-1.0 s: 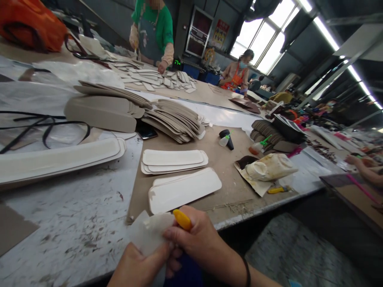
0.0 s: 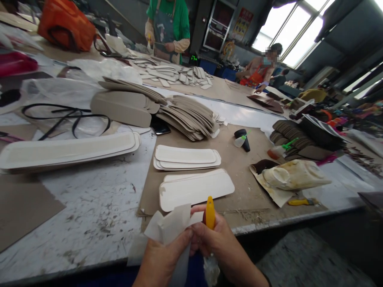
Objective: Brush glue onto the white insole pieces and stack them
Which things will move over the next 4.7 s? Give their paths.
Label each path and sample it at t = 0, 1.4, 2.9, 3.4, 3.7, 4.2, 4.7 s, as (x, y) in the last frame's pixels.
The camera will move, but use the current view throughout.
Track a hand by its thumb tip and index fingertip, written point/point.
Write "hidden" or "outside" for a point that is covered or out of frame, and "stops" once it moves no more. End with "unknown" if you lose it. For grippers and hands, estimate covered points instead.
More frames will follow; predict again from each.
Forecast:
yellow-handled glue brush: (210, 222) (171, 185) (220, 178) (229, 174) (238, 182) (247, 182) (249, 193)
bunch of translucent white strips: (168, 235) (143, 216) (151, 203) (148, 202) (150, 203) (135, 221) (118, 225)
white insole piece: (197, 191) (197, 191) (197, 191) (197, 191) (198, 193) (194, 192) (186, 194)
translucent white strip: (193, 221) (197, 205) (193, 194) (196, 194) (196, 193) (195, 191) (189, 191)
left hand: (196, 225)/(192, 221) (166, 195)/(159, 215) (173, 196)/(159, 215) (167, 198)/(154, 219) (170, 197)/(157, 216) (160, 196)/(151, 215) (147, 197)/(134, 216)
right hand: (190, 219)/(191, 219) (170, 194)/(176, 194) (225, 177)/(224, 179) (233, 174)/(232, 176) (234, 181)/(234, 185) (228, 180)/(233, 185) (226, 186)/(231, 192)

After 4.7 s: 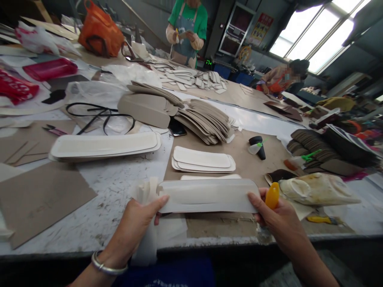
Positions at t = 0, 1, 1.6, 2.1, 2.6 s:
yellow-handled glue brush: (271, 203) (272, 212) (261, 211) stops
bunch of translucent white strips: (145, 217) (151, 216) hidden hidden (150, 197)
white insole piece: (208, 196) (208, 200) (195, 203) (191, 202) (195, 199)
translucent white strip: (208, 194) (206, 198) (190, 202) (186, 201) (191, 199)
left hand: (170, 194)/(158, 211) (172, 195)/(157, 219) unknown

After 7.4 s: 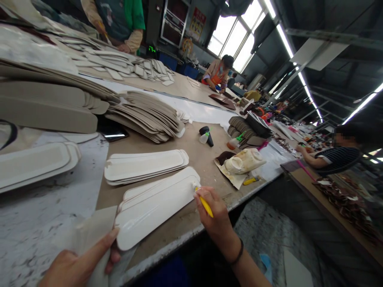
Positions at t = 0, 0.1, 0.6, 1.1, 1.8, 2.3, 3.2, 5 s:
yellow-handled glue brush: (204, 203) (191, 213) (198, 207) (212, 190) (134, 236) (150, 250) (145, 206) (189, 184)
bunch of translucent white strips: hidden (98, 241) (89, 254) (92, 251) outside outside (90, 269) hidden
translucent white strip: hidden hidden hidden hidden hidden (122, 259) (169, 223) (158, 214)
right hand: (194, 202)/(189, 200) (185, 208)/(179, 207) (188, 203)/(183, 206) (207, 185)/(203, 186) (92, 254)/(116, 249) (117, 254)/(133, 262) (140, 222)/(152, 222) (191, 187)/(193, 186)

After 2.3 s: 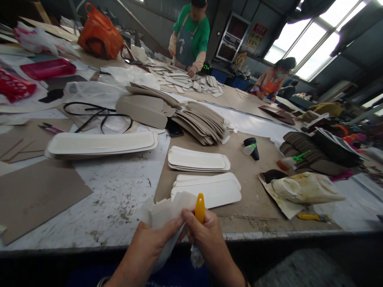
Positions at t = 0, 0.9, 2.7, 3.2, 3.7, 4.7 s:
yellow-handled glue brush: (199, 219) (192, 190) (227, 189) (254, 197) (253, 195) (214, 184)
bunch of translucent white strips: (163, 225) (159, 214) hidden (156, 202) (157, 205) (161, 209)
white insole piece: (209, 195) (209, 195) (209, 195) (208, 203) (199, 191) (196, 161)
translucent white strip: (178, 217) (209, 213) (195, 204) (199, 205) (196, 192) (196, 161)
left hand: (187, 213)/(182, 213) (176, 195)/(166, 217) unknown
right hand: (182, 208)/(184, 224) (188, 201)/(196, 205) (230, 192)/(232, 192) (238, 193)/(243, 201) (240, 181)/(243, 190) (213, 172)/(208, 183)

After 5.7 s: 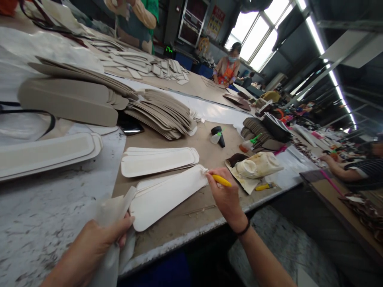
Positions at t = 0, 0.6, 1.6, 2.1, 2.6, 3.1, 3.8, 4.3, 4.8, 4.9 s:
yellow-handled glue brush: (217, 178) (193, 202) (180, 205) (196, 207) (172, 224) (182, 205) (198, 200) (154, 223) (174, 238) (192, 226)
bunch of translucent white strips: (113, 231) hidden (110, 236) (113, 229) (109, 239) (105, 244) (90, 251) (100, 268) (120, 275) (118, 273)
translucent white strip: hidden hidden hidden hidden hidden hidden hidden (129, 239) (152, 246) (154, 256)
right hand: (207, 173)/(205, 175) (185, 196)/(182, 197) (174, 199)/(169, 204) (193, 198)/(187, 199) (161, 219)/(156, 223) (167, 201)/(166, 207) (190, 192)/(186, 199) (128, 230)/(137, 238) (159, 223)/(161, 233) (178, 215)/(178, 219)

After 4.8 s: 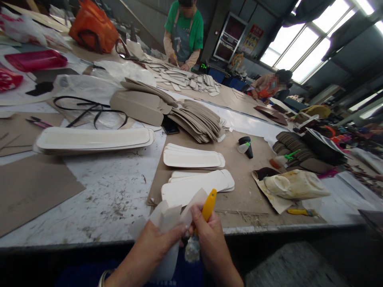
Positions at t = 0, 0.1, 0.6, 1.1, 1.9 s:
yellow-handled glue brush: (203, 219) (219, 215) (204, 186) (180, 185) (225, 186)
bunch of translucent white strips: (162, 231) (159, 231) (148, 208) (145, 203) (149, 202)
translucent white strip: (185, 219) (185, 228) (202, 208) (196, 203) (193, 193)
left hand: (190, 223)/(185, 219) (183, 221)/(177, 223) (171, 194)/(164, 203) (167, 190)/(161, 203) (169, 188)/(157, 207)
right hand: (194, 202)/(191, 214) (208, 200)/(205, 208) (193, 192)/(197, 194) (176, 194)/(183, 197) (218, 192)/(221, 197)

